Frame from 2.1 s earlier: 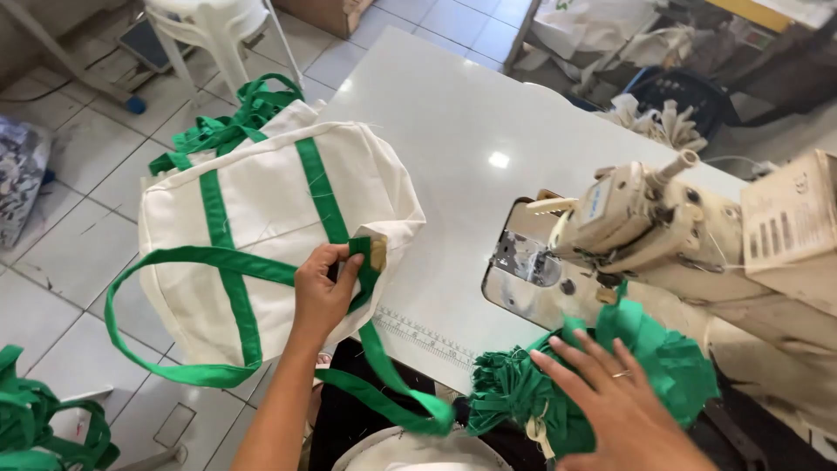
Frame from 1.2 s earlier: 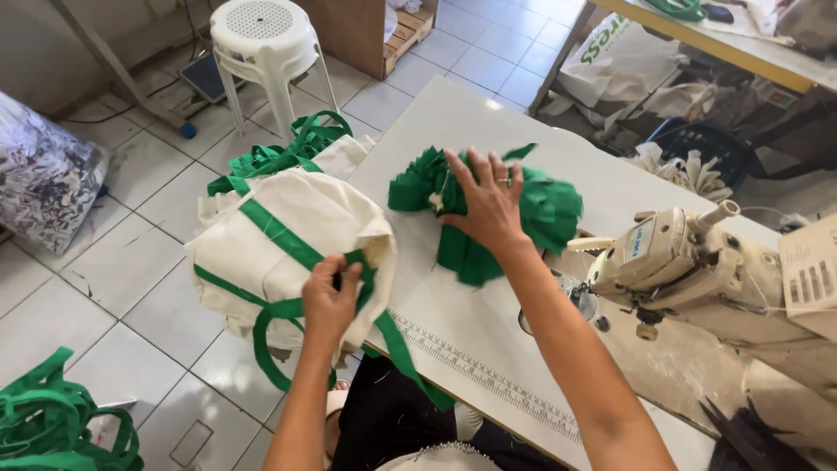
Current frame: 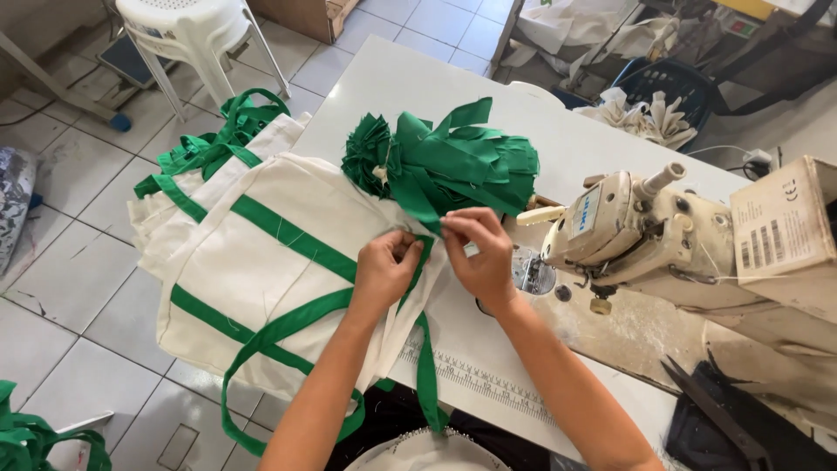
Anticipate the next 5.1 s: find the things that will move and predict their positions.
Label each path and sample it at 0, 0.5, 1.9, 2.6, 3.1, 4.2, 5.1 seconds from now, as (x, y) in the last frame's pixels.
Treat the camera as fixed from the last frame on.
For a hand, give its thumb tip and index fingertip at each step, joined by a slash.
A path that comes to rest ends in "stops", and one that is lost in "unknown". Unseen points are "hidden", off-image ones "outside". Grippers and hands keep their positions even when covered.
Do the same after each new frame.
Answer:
left hand: (421, 244)/(422, 250) (419, 241)/(417, 240) (412, 241)/(408, 242) (410, 240)/(407, 243) (414, 233)/(413, 234) (428, 241)/(427, 235) (425, 229)/(424, 231)
right hand: (446, 227)/(440, 221) (421, 248)/(409, 232) (423, 230)/(417, 219) (429, 228)/(419, 216) (433, 223)/(434, 214) (442, 225)/(440, 192) (436, 226)/(444, 184)

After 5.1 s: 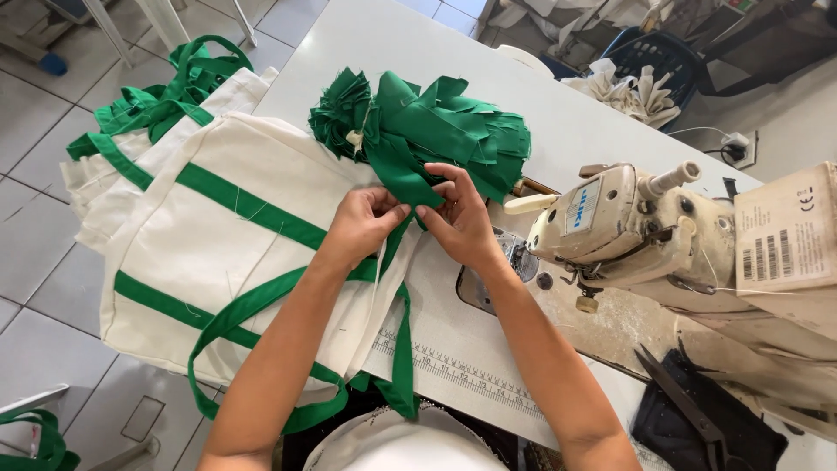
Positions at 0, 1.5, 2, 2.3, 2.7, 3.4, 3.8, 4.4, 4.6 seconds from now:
single green fabric strip: (403, 181) (362, 188) (344, 186) (354, 188) (388, 187) (382, 177) stops
left hand: (407, 212)/(406, 213) (352, 221)/(358, 223) (323, 206)/(333, 204) (342, 213)/(348, 215) (389, 211)/(387, 209) (392, 198)/(385, 203) (394, 206)/(386, 207) (382, 210)/(360, 190) (384, 212)/(385, 209)
right hand: (420, 210)/(431, 164) (620, 392)/(620, 356) unknown

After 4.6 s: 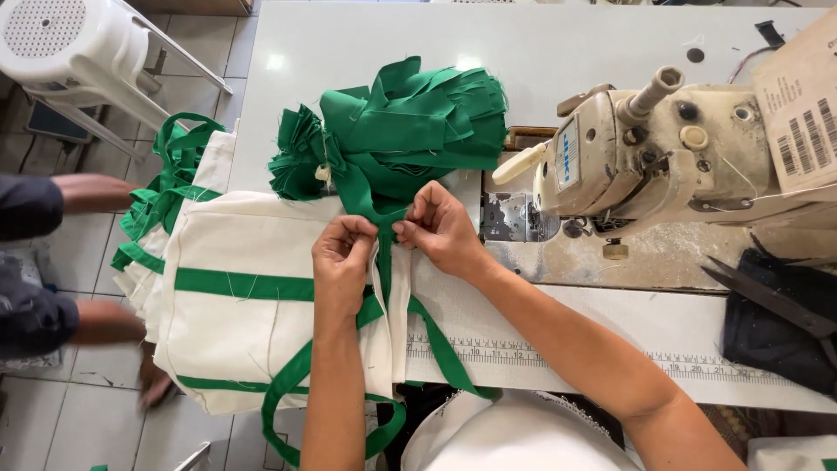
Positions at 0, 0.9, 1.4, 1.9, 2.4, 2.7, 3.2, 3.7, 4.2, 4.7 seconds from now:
single green fabric strip: (360, 199) (368, 202) (369, 211) (351, 224) (356, 254) (350, 369) outside outside (318, 297) (325, 297)
left hand: (372, 229)/(370, 227) (372, 229)/(369, 208) (361, 226)/(360, 209) (326, 228)/(319, 220) (354, 270)/(360, 274) (302, 401)/(312, 396) outside outside (386, 263)/(376, 257) (387, 257)/(382, 249)
right hand: (395, 224)/(411, 215) (396, 221)/(402, 212) (403, 220)/(406, 209) (410, 232)/(410, 212) (359, 180)/(318, 165) (356, 181)/(323, 144) (249, 428)/(216, 411) outside (398, 234)/(388, 215) (396, 244)/(381, 218)

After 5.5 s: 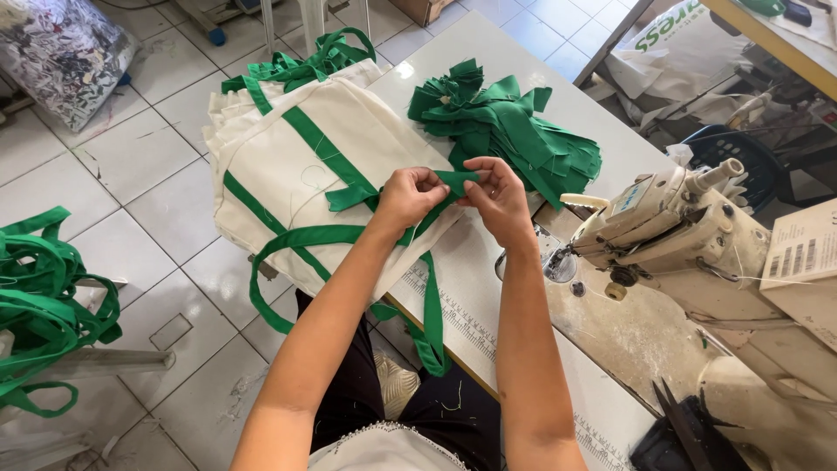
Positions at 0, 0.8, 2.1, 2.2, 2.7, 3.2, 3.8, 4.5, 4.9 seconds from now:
single green fabric strip: (392, 187) (401, 165) (403, 177) (405, 177) (408, 179) (420, 178) (423, 177) (428, 172) (412, 170)
right hand: (462, 187)/(465, 164) (457, 193)/(463, 163) (455, 193)/(468, 159) (453, 193)/(468, 159) (457, 193)/(467, 163) (465, 190)/(465, 165) (465, 191)/(465, 167) (488, 182)/(485, 162) (465, 196)/(464, 178)

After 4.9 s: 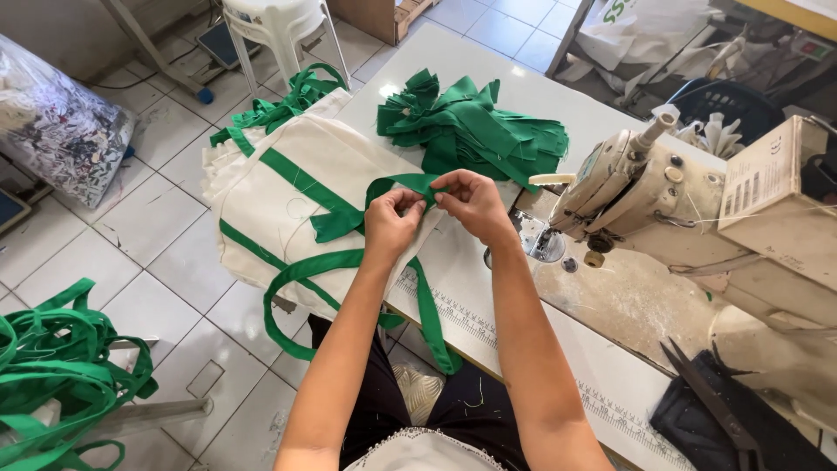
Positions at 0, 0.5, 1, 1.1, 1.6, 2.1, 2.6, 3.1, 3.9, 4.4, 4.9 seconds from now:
right hand: (436, 199)/(432, 182) (433, 201)/(432, 178) (436, 202)/(432, 178) (435, 202)/(432, 176) (434, 203)/(430, 177) (435, 204)/(430, 180) (434, 204)/(430, 180) (433, 204)/(431, 178) (431, 197)/(430, 173) (427, 206)/(431, 174) (422, 210)/(424, 193)

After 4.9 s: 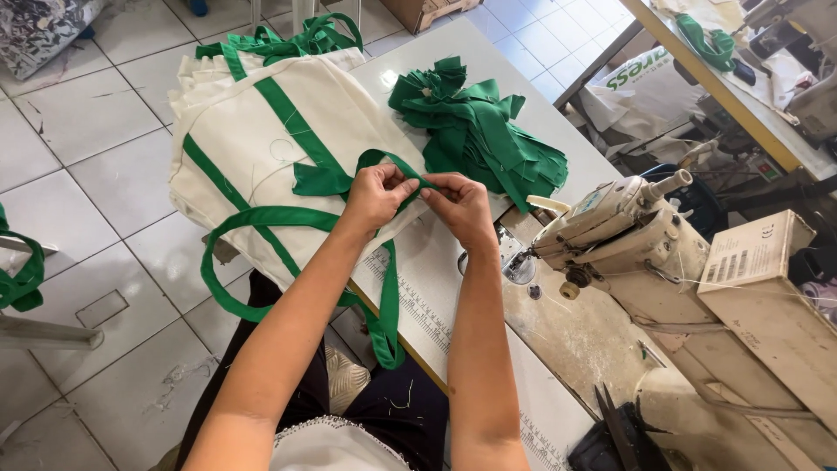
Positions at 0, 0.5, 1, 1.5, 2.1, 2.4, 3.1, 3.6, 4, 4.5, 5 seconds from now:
single green fabric strip: (371, 157) (371, 158) (373, 160) (379, 159) (378, 154) (378, 153) (385, 153) (385, 153) (381, 156) (361, 152) (411, 236)
left hand: (416, 184)/(411, 188) (420, 186)/(412, 186) (415, 189)/(406, 187) (420, 182)/(406, 174) (414, 178)/(402, 166) (412, 177)/(399, 166) (417, 180)/(400, 167) (414, 177)/(400, 165) (409, 177)/(394, 174) (385, 162)/(371, 162) (449, 242)/(434, 240)
right hand: (416, 192)/(422, 177) (425, 191)/(425, 177) (423, 194)/(429, 172) (420, 197)/(429, 175) (421, 194)/(429, 174) (424, 192)/(431, 174) (427, 190)/(429, 179) (427, 191)/(428, 180) (473, 360)/(470, 326) outside outside

